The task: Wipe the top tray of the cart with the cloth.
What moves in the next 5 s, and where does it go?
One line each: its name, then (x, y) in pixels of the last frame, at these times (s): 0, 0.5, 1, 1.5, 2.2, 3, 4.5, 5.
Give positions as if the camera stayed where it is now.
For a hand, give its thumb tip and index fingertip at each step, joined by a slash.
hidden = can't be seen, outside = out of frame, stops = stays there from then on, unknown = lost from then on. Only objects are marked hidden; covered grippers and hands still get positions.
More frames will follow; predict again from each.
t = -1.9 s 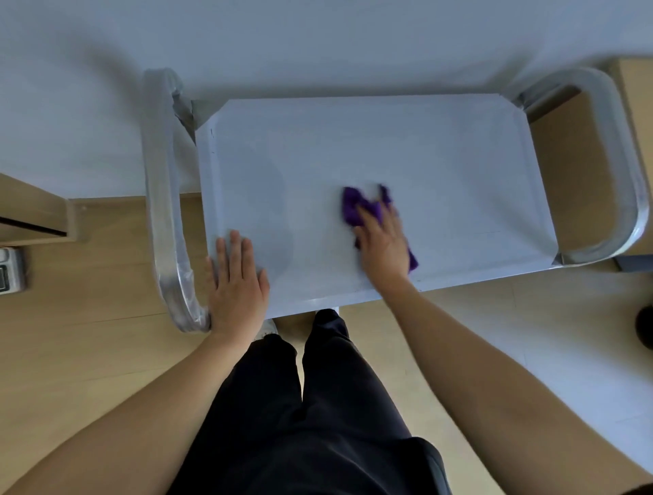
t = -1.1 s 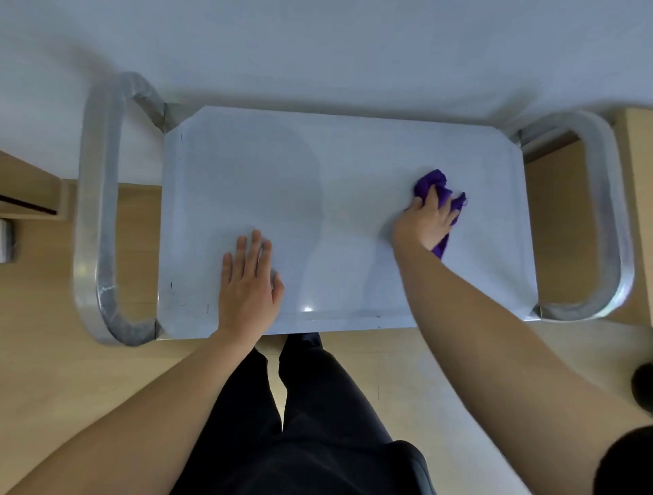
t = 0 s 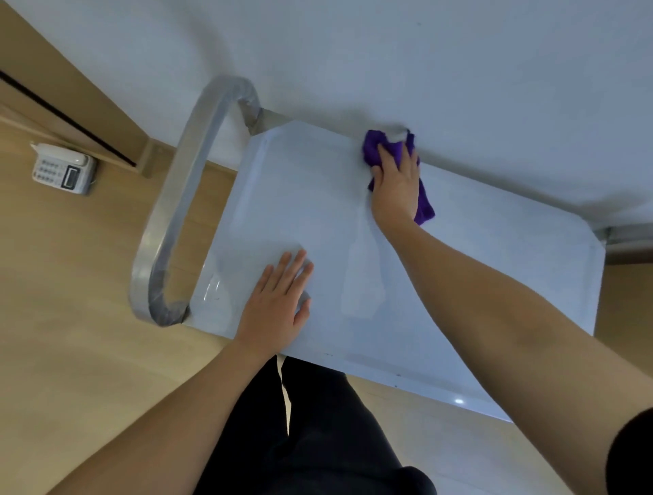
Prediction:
purple cloth: (393, 163) (275, 145) (318, 168) (277, 213) (281, 248) (323, 289) (358, 315) (354, 318)
left hand: (304, 299)/(306, 264) (296, 314)/(298, 276) (290, 324)/(288, 287) (282, 358)/(264, 325) (274, 368)/(265, 327) (242, 347)/(259, 322) (331, 305)/(316, 277) (329, 303)/(318, 280)
right hand: (382, 165)/(384, 146) (261, 164)/(251, 144) (304, 178)/(302, 157) (274, 227)/(258, 210) (276, 267)/(257, 244) (316, 303)/(323, 271) (398, 313)/(415, 299) (399, 321)/(387, 292)

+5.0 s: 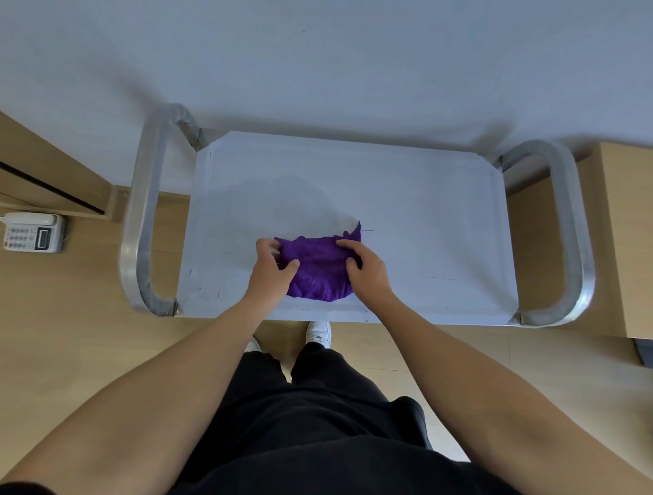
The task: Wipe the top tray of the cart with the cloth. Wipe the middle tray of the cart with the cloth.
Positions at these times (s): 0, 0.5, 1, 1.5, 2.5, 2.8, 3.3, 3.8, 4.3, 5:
purple cloth: (318, 266) (319, 259) (326, 264) (329, 259) (262, 388) (268, 357) (260, 299) (252, 298) (244, 280) (244, 290)
left hand: (295, 259)/(282, 243) (294, 266)/(292, 249) (287, 291)/(297, 264) (249, 303)/(252, 285) (204, 397)/(218, 383) (220, 361)/(231, 341) (237, 319)/(236, 313) (231, 323)/(239, 310) (232, 328)/(237, 309) (234, 329)/(237, 309)
right hand: (354, 259)/(339, 240) (339, 260)/(349, 248) (346, 286)/(352, 266) (279, 273)/(300, 242) (249, 393)/(266, 370) (259, 361)/(271, 342) (251, 303)/(260, 286) (248, 305)/(255, 282) (236, 288)/(236, 266) (241, 298)/(242, 272)

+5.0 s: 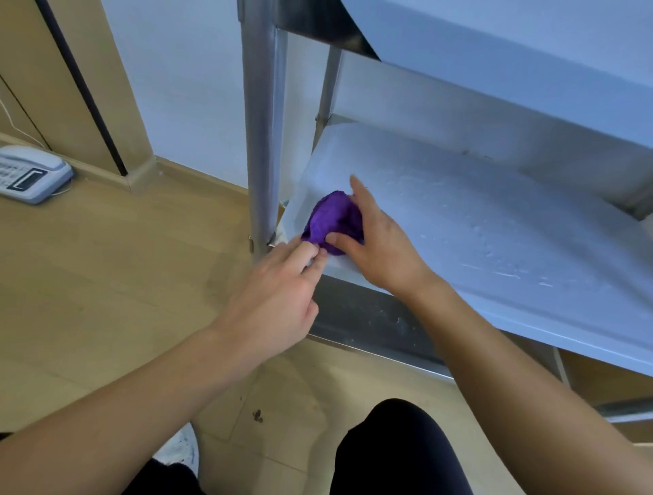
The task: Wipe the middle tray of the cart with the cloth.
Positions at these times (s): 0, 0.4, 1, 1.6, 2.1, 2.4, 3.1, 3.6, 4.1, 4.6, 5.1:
purple cloth: (338, 219) (325, 182) (335, 168) (350, 200) (446, 242) (545, 271) (552, 272) (557, 287) outside outside (581, 287)
left hand: (297, 293)/(316, 251) (304, 290)/(313, 250) (316, 285)/(318, 241) (319, 283)/(319, 248) (411, 313)/(422, 277) (473, 318)/(482, 285) (483, 323)/(499, 283) (534, 348)/(553, 316) (513, 361)/(540, 329) (501, 365)/(531, 332) (520, 348)/(563, 316)
right hand: (328, 235)/(348, 181) (322, 194)/(323, 165) (330, 176)/(338, 155) (345, 207)/(361, 187) (443, 247)/(464, 224) (539, 279)/(570, 260) (548, 280)/(580, 258) (554, 295)/(585, 270) outside outside (573, 296)/(608, 271)

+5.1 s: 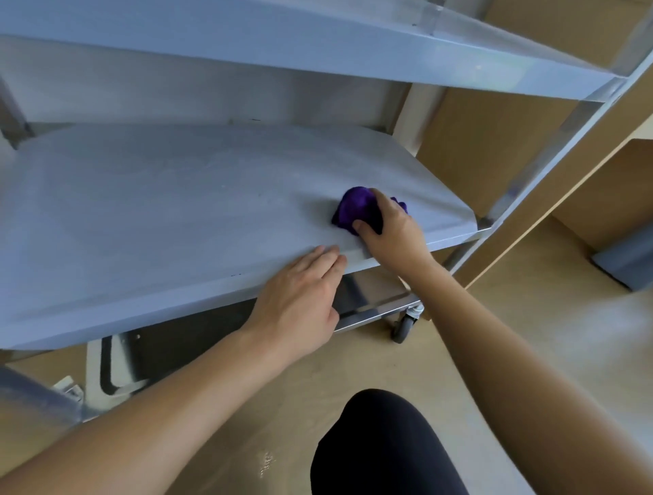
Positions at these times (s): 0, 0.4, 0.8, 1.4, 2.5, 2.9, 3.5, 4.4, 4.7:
purple cloth: (360, 210) (277, 214) (104, 236) (65, 211) (123, 177) (113, 161) (113, 120) (200, 184) (308, 182)
left hand: (326, 292)/(346, 245) (225, 307)/(238, 264) (32, 369)/(30, 322) (44, 296)/(42, 262) (98, 246)/(82, 226) (95, 245)/(84, 221) (103, 246)/(91, 215) (160, 238)/(154, 227) (259, 234)/(251, 221)
right hand: (357, 221)/(372, 188) (273, 226)/(284, 186) (102, 253)/(102, 200) (45, 221)/(70, 183) (119, 187)/(128, 155) (111, 175)/(121, 148) (109, 129)/(120, 105) (198, 192)/(205, 161) (306, 190)/(316, 163)

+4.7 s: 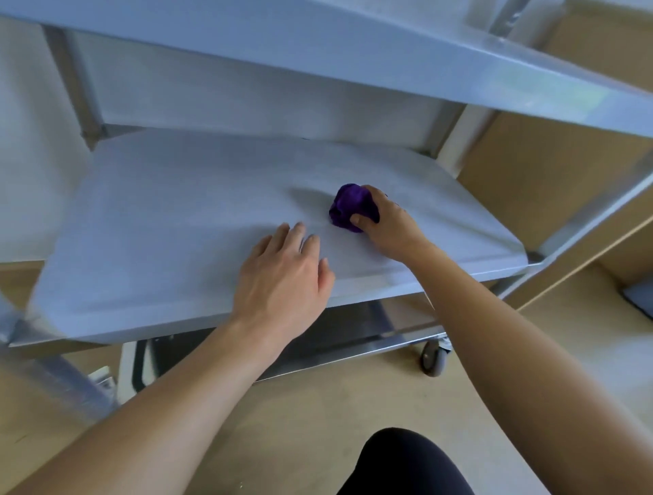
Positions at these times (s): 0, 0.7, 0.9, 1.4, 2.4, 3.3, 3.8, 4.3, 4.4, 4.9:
purple cloth: (354, 206) (452, 209) (375, 203) (398, 185) (387, 172) (426, 161) (353, 150) (337, 164) (332, 169) (394, 183)
left hand: (316, 262)/(304, 247) (373, 259)/(361, 238) (372, 259)/(365, 239) (376, 261)/(367, 242) (384, 261)/(371, 243) (388, 267)/(374, 250) stops
right hand: (353, 214)/(363, 187) (446, 216)/(460, 194) (372, 211)/(381, 182) (394, 194)/(402, 177) (387, 181)/(392, 159) (424, 168)/(435, 156) (352, 158)/(356, 139) (337, 174)/(336, 149) (332, 179)/(331, 153) (394, 192)/(398, 168)

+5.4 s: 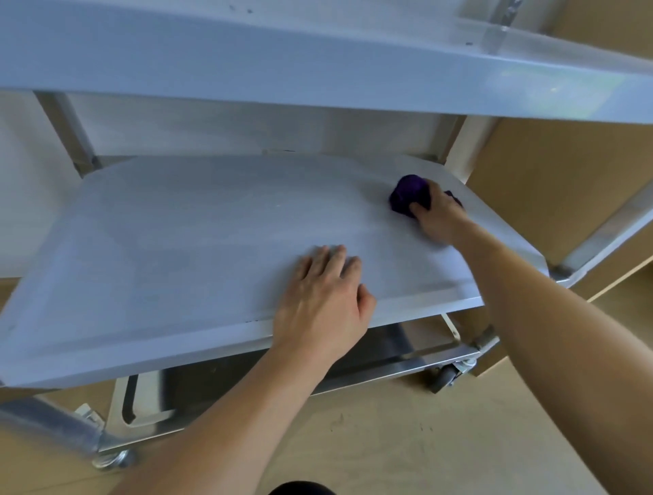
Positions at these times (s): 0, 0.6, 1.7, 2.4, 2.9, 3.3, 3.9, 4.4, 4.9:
purple cloth: (412, 195) (341, 217) (281, 218) (199, 209) (279, 181) (260, 177) (134, 186) (111, 223) (104, 222)
left hand: (358, 283)/(351, 261) (361, 290)/(353, 260) (176, 302)/(179, 269) (167, 303)/(182, 271) (171, 302)/(184, 270) (167, 300)/(185, 266) (170, 301)/(187, 270) (172, 297)/(187, 265) (173, 298)/(189, 271)
right hand: (408, 204)/(421, 181) (349, 229)/(336, 195) (247, 217)/(251, 193) (185, 213)/(182, 198) (262, 175)/(269, 175) (252, 176)/(250, 166) (124, 187)/(113, 174) (112, 229)/(90, 215) (99, 226)/(79, 210)

